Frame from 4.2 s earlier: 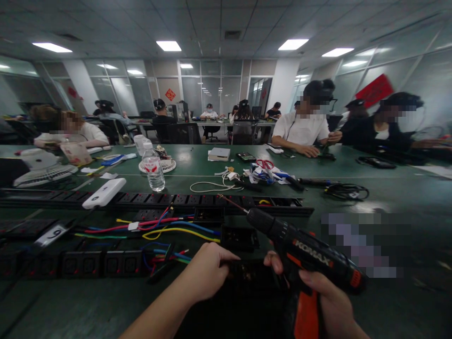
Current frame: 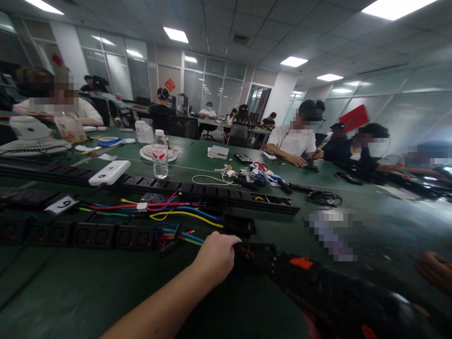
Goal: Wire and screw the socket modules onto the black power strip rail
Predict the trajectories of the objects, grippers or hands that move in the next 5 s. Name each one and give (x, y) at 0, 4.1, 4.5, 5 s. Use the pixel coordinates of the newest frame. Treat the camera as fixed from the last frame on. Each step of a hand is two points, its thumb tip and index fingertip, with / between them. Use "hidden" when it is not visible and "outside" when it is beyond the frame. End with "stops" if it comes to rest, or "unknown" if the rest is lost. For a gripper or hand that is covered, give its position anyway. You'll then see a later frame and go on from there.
black power strip end module: (251, 257) (250, 250) (246, 249) (244, 249)
left hand: (231, 245)/(243, 248) (246, 268)/(242, 245) stops

